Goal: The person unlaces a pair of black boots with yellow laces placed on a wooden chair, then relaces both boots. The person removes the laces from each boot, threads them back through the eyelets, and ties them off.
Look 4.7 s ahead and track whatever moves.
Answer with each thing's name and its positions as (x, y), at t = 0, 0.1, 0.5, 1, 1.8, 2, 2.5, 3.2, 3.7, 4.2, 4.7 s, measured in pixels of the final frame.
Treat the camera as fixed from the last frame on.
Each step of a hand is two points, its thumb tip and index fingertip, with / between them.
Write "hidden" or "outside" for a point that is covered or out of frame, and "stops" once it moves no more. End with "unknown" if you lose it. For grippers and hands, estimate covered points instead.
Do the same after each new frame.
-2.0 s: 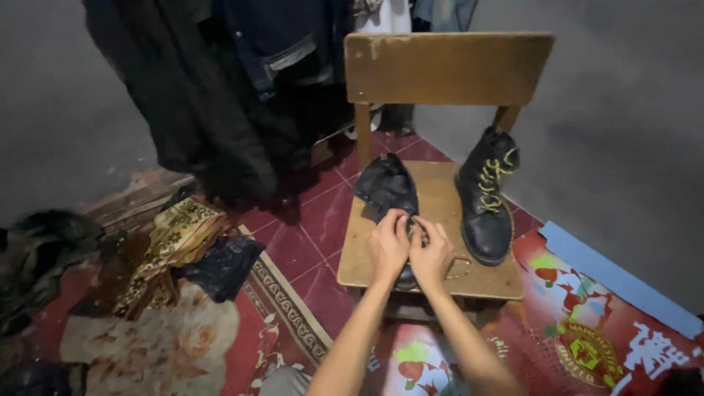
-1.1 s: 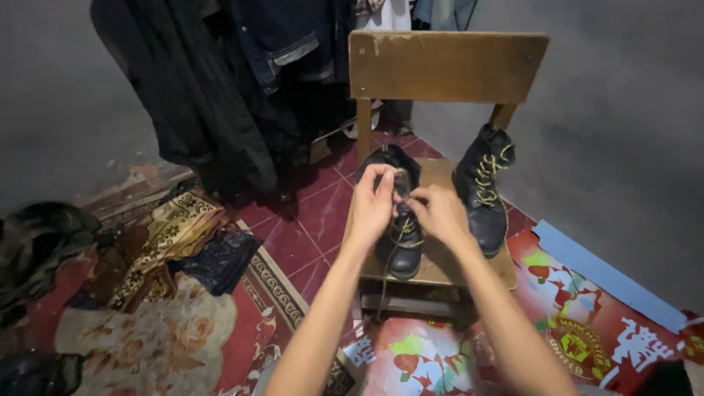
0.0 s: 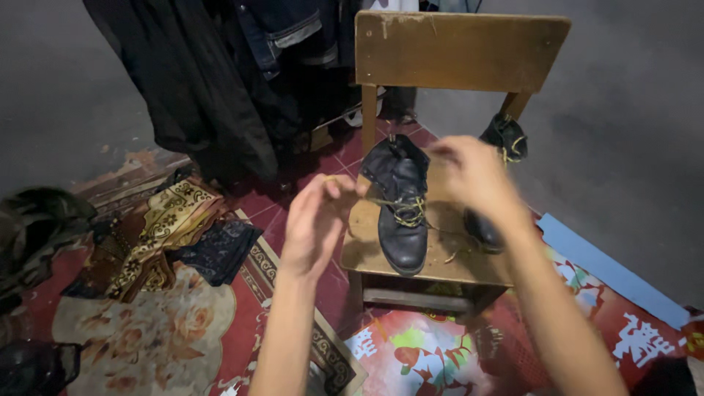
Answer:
yellow bootlace: (396, 207) (386, 206) (341, 210) (390, 222) (400, 222) (402, 221) (402, 220) (411, 209) (426, 185) (429, 188) (432, 191)
left hand: (317, 185)/(333, 197) (292, 186)/(324, 186) (197, 165)/(208, 149) (311, 172)/(317, 159) (388, 211)/(386, 207) (390, 210)/(390, 208) (392, 208)/(391, 205) (395, 210)/(387, 206) (412, 227)/(380, 194) (412, 229)/(407, 199) (412, 209)/(411, 205)
right hand: (452, 165)/(435, 145) (411, 171)/(400, 160) (394, 224)/(407, 212) (404, 208)/(413, 206) (400, 209)/(406, 208) (399, 208)/(403, 208) (399, 207)/(402, 208) (439, 136)/(439, 134) (670, 61)/(638, 58) unknown

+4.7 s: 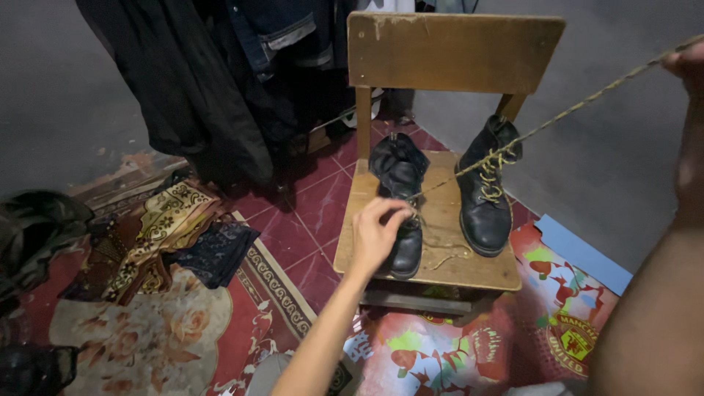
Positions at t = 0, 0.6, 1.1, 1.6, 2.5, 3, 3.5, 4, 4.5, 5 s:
yellow bootlace: (427, 194) (407, 206) (442, 251) (435, 208) (416, 227) (409, 222) (406, 221) (405, 224) (405, 216) (405, 211)
left hand: (407, 212)/(406, 207) (333, 235)/(344, 214) (423, 205)/(415, 195) (384, 217)/(396, 206) (403, 197)/(402, 197) (409, 196)/(403, 193) (404, 197)/(401, 197) (405, 198)/(400, 197) (398, 198)/(398, 190) (395, 196)/(396, 196)
right hand: outside/(671, 82) outside/(690, 133) (563, 142)/(565, 136) (684, 215)/(702, 207) (432, 185)/(430, 180) (418, 198)/(418, 194) (413, 198)/(416, 196) stops

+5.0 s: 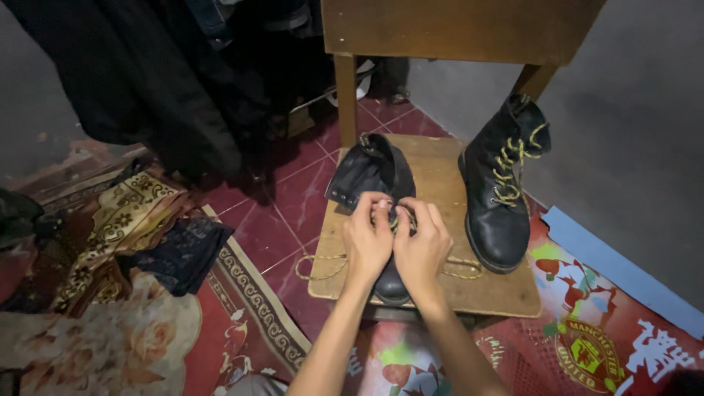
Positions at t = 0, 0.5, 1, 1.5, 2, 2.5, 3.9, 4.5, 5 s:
black leather boot: (386, 215) (389, 220) (391, 224) (389, 222) (381, 227) (391, 216) (394, 227) stops
yellow bootlace: (396, 222) (389, 226) (385, 220) (402, 233) (358, 235) (309, 287) (392, 232) stops
left hand: (384, 203)/(385, 201) (355, 201)/(361, 200) (265, 193)/(281, 184) (380, 239)/(365, 222) (327, 236)/(332, 256) (167, 333)/(184, 353) (378, 210)/(374, 204) (378, 213)/(376, 207) (380, 214)/(378, 208)
right hand: (402, 208)/(404, 203) (407, 205)/(410, 192) (402, 205)/(405, 192) (484, 206)/(470, 190) (387, 218)/(361, 204) (379, 204)/(388, 190) (391, 206)/(389, 190) stops

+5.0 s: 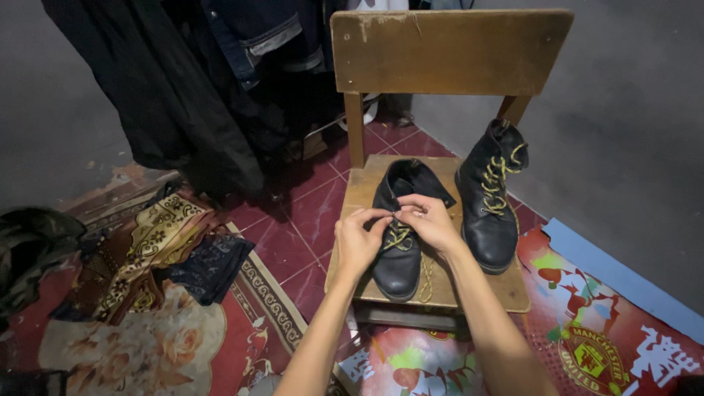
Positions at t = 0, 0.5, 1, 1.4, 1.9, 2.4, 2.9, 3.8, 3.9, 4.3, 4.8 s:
yellow bootlace: (399, 234) (399, 235) (399, 235) (396, 238) (403, 221) (419, 208) (453, 237) (399, 238) stops
left hand: (387, 215)/(385, 210) (386, 214)/(382, 209) (388, 215)/(384, 211) (388, 217)/(384, 212) (392, 224)/(381, 211) (408, 234)/(383, 204) (420, 185)/(405, 172) (393, 203)/(388, 198) (393, 202)/(387, 199) (392, 201)/(391, 201) (396, 204)/(392, 203)
right hand: (398, 214)/(396, 203) (398, 214)/(395, 204) (399, 213)/(395, 204) (396, 219)/(393, 206) (441, 158)/(435, 154) outside/(690, 125) (577, 196)/(595, 198) (417, 200)/(417, 195) (412, 204)/(413, 199) (405, 202)/(404, 194) (405, 202)/(405, 196)

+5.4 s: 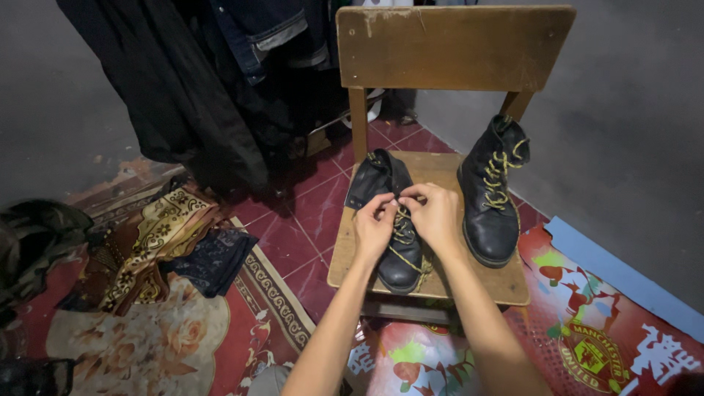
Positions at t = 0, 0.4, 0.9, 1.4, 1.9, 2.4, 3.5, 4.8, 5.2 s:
yellow bootlace: (403, 229) (402, 230) (401, 215) (425, 218) (417, 211) (416, 216) (396, 233) stops
left hand: (394, 203)/(392, 197) (387, 208)/(386, 205) (333, 156)/(346, 151) (412, 200)/(408, 201) (410, 215)/(409, 210) (412, 223)/(408, 227) (347, 198)/(348, 216) (391, 201)/(387, 198) (385, 200)/(382, 194)
right hand: (404, 199)/(406, 193) (400, 193)/(416, 193) (416, 192)/(419, 170) (466, 157)/(460, 159) (486, 178)/(499, 161) (450, 163)/(448, 158) (406, 193)/(401, 192) (405, 196)/(398, 199) (399, 198)/(394, 196)

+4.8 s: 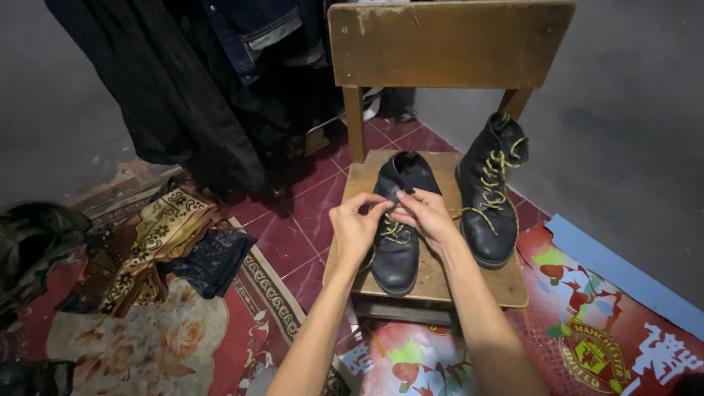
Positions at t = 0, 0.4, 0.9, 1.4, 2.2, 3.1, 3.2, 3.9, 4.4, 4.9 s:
yellow bootlace: (393, 229) (392, 227) (392, 227) (399, 215) (430, 229) (397, 221) (395, 223) (396, 224) (395, 224) (400, 230)
left hand: (388, 200)/(383, 197) (382, 199)/(378, 193) (383, 202)/(377, 198) (374, 203)/(374, 198) (409, 159)/(404, 155) (380, 194)/(380, 195) (380, 194)/(383, 193) (381, 197)/(386, 197) (367, 197)/(379, 196) (383, 198)/(383, 199)
right hand: (402, 195)/(395, 197) (396, 197)/(392, 195) (394, 205)/(391, 195) (431, 141)/(422, 136) (502, 124)/(502, 115) (407, 191)/(404, 183) (402, 191)/(402, 185) (400, 191)/(401, 187) (397, 196)/(398, 191) (392, 199)/(389, 167)

